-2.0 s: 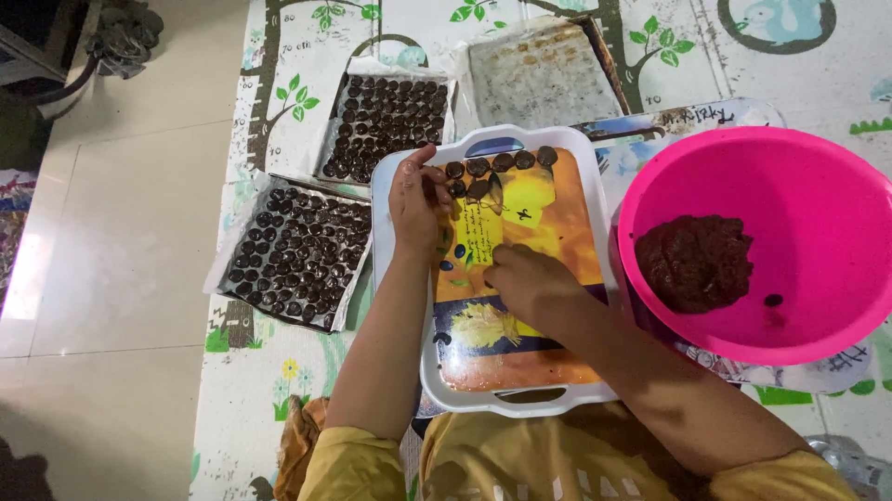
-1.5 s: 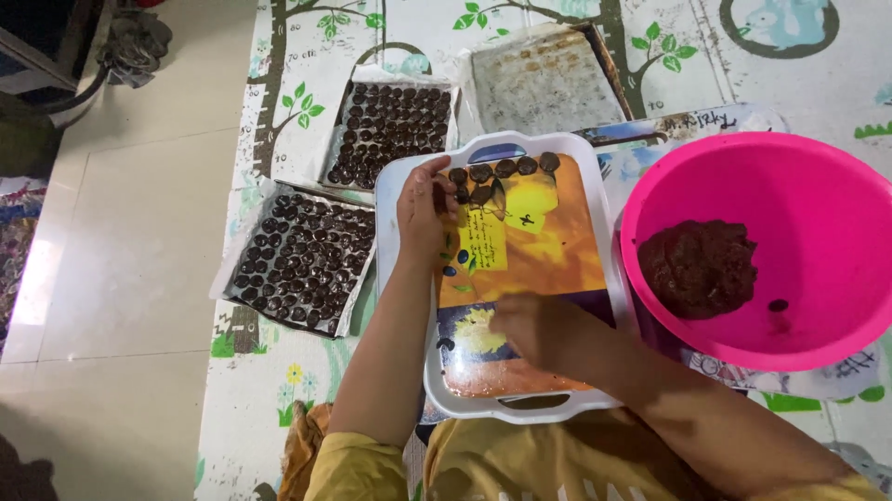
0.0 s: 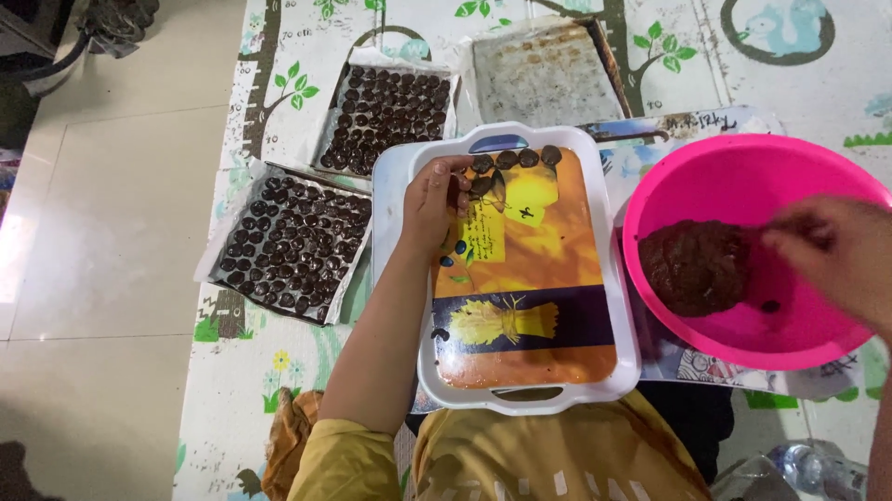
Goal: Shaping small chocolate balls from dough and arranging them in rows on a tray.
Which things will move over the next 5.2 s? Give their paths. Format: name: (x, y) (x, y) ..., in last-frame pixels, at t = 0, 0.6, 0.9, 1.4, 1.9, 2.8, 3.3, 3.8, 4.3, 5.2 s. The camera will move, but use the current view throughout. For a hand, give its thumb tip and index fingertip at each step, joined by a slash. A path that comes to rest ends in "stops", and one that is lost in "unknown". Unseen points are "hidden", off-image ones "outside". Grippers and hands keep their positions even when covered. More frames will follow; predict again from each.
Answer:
left hand: (442, 163)/(471, 162) (442, 163)/(474, 163) (441, 164)/(473, 164) (443, 163)/(475, 164) (484, 179)/(499, 178) (504, 203)/(512, 202) (506, 210)/(512, 211) (504, 204)/(511, 202) (506, 208)/(515, 190) (505, 202)/(511, 197)
right hand: (770, 235)/(771, 226) (720, 282)/(721, 274) (737, 292)/(707, 271) (673, 331)/(636, 306) (494, 233)/(504, 231) (501, 218)/(508, 189) (508, 222)/(509, 187) (504, 227)/(510, 200) (518, 213)/(520, 184) (519, 208)/(522, 186)

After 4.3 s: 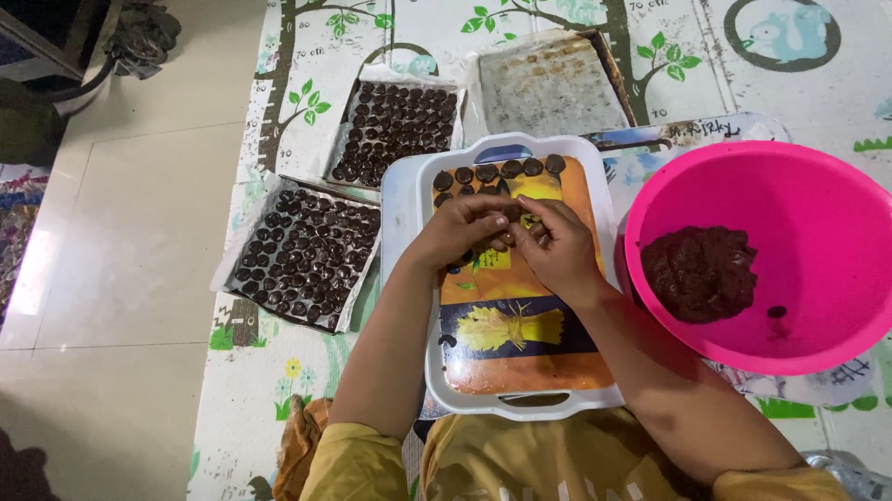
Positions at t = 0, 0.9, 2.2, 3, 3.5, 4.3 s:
left hand: (506, 220)/(515, 202) (505, 213)/(511, 209) (503, 211)/(507, 208) (503, 214)/(506, 189) stops
right hand: (518, 224)/(519, 196) (519, 219)/(521, 197) (512, 228)/(512, 215) (519, 222)/(527, 203) (517, 225)/(529, 199) (520, 223)/(524, 192)

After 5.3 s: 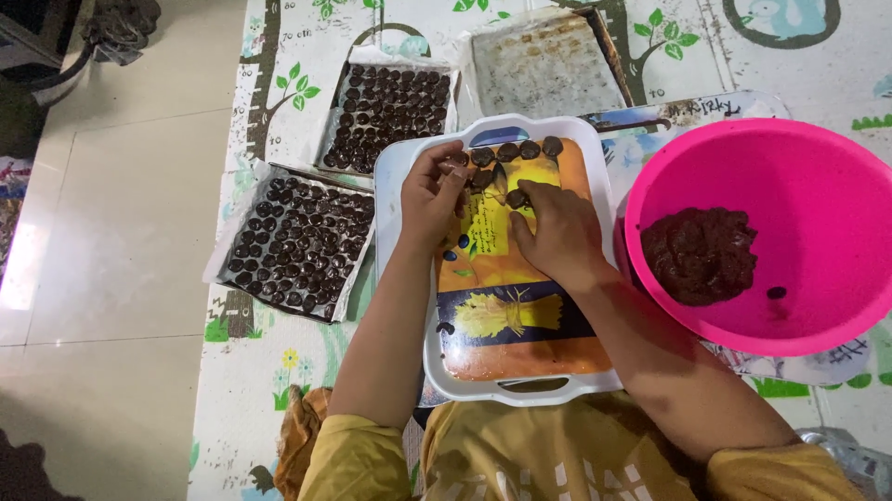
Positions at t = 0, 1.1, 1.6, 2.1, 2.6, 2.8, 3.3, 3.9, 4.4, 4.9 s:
small chocolate dough ball: (517, 199) (503, 177) stops
left hand: (457, 168)/(455, 144) (460, 169)/(464, 148) (475, 195)/(476, 192) (479, 201)/(484, 197) (475, 190)/(480, 183) (472, 184)/(480, 178) (463, 180)/(472, 171) stops
right hand: (513, 209)/(520, 186) (480, 232)/(505, 188) (483, 227)/(507, 189) (483, 224)/(507, 188) (500, 290)/(529, 251) (529, 333)/(540, 309) (697, 276)/(715, 227) (705, 278)/(721, 241) (712, 264)/(729, 256) (712, 274)/(724, 255)

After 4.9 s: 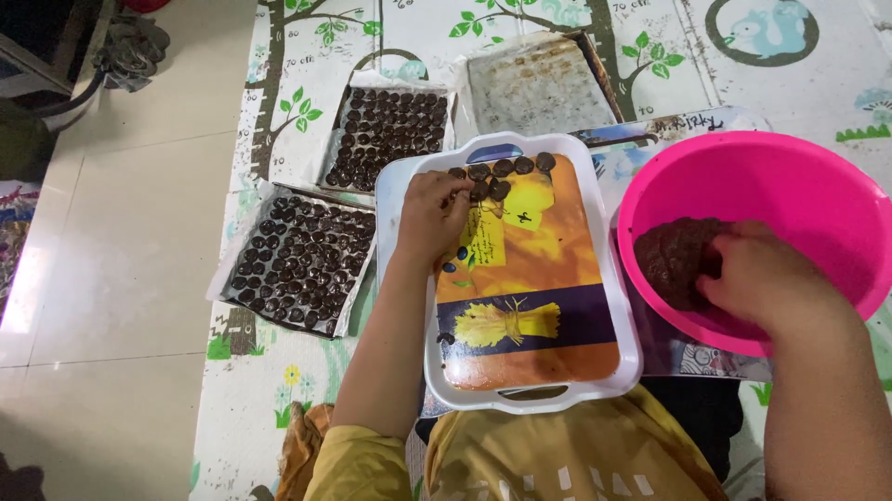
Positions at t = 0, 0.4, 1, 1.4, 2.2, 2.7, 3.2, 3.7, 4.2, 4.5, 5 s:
small chocolate dough ball: hidden hidden hidden hidden (730, 243) (722, 229) (629, 230) (558, 232) (498, 233) stops
left hand: (462, 195)/(470, 185) (461, 196)/(471, 186) (462, 196)/(470, 187) (461, 195)/(470, 185) (460, 195)/(469, 186) (464, 197)/(474, 189) (492, 240)/(509, 210) (495, 231)/(509, 224) (490, 227)/(500, 219) (495, 238)/(503, 230) (496, 228)/(505, 215)
right hand: (704, 280)/(715, 262) (704, 285)/(723, 272) (720, 271)/(715, 267) (719, 292)/(719, 280) (739, 251)/(726, 229) (739, 231)/(737, 210) (505, 230)/(494, 210) (493, 245)/(491, 218) (501, 240)/(502, 220) (500, 241)/(494, 217) (491, 255)/(504, 219)

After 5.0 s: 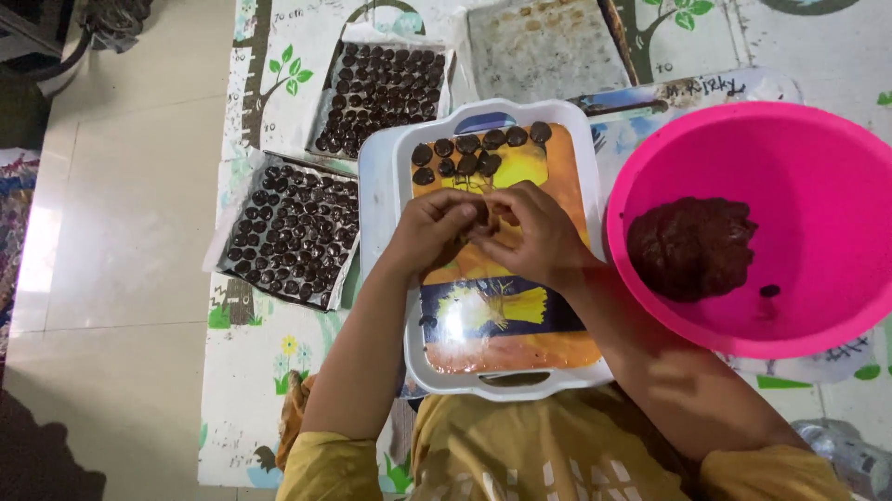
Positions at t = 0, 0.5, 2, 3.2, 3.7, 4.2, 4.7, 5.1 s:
small chocolate dough ball: (481, 214) (479, 218) (470, 194) (481, 209) (470, 212) (469, 198) (473, 200) (482, 200)
left hand: (478, 209)/(488, 195) (472, 222)/(482, 208) (466, 195)/(467, 182) (474, 212)/(485, 201) (463, 194)/(473, 204) (469, 202)/(475, 196) (475, 210)/(480, 197) (480, 220)/(489, 185)
right hand: (471, 239)/(484, 201) (479, 227)/(472, 198) (485, 226)/(487, 219) (486, 221)/(481, 188) (477, 228)/(480, 193) (482, 222)/(487, 185) (489, 222)/(492, 183) (491, 212)/(492, 180)

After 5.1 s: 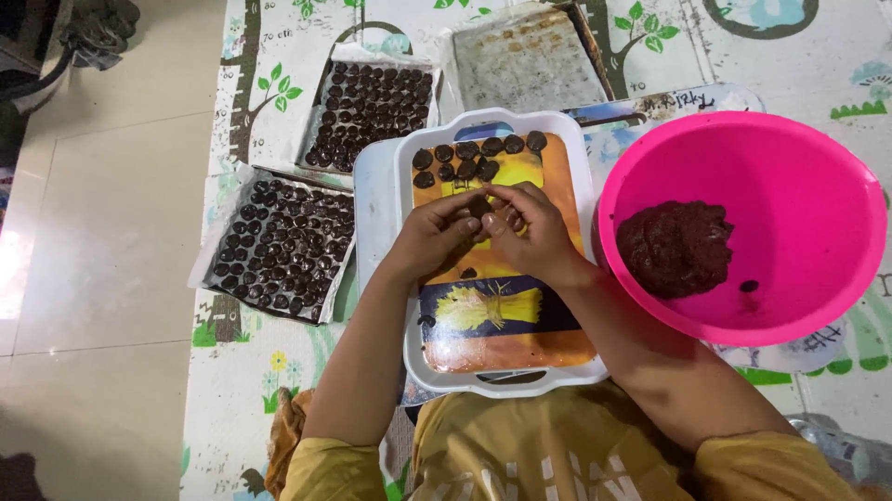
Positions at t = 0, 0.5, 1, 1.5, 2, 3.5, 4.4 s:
left hand: (478, 226)/(486, 191) (470, 210)/(476, 197) (475, 217)/(475, 190) (486, 228)/(486, 194) (467, 210)/(473, 187) (481, 217)/(484, 203) (473, 214)/(476, 196)
right hand: (488, 218)/(489, 187) (486, 216)/(485, 205) (490, 211)/(487, 204) (488, 210)/(489, 200) stops

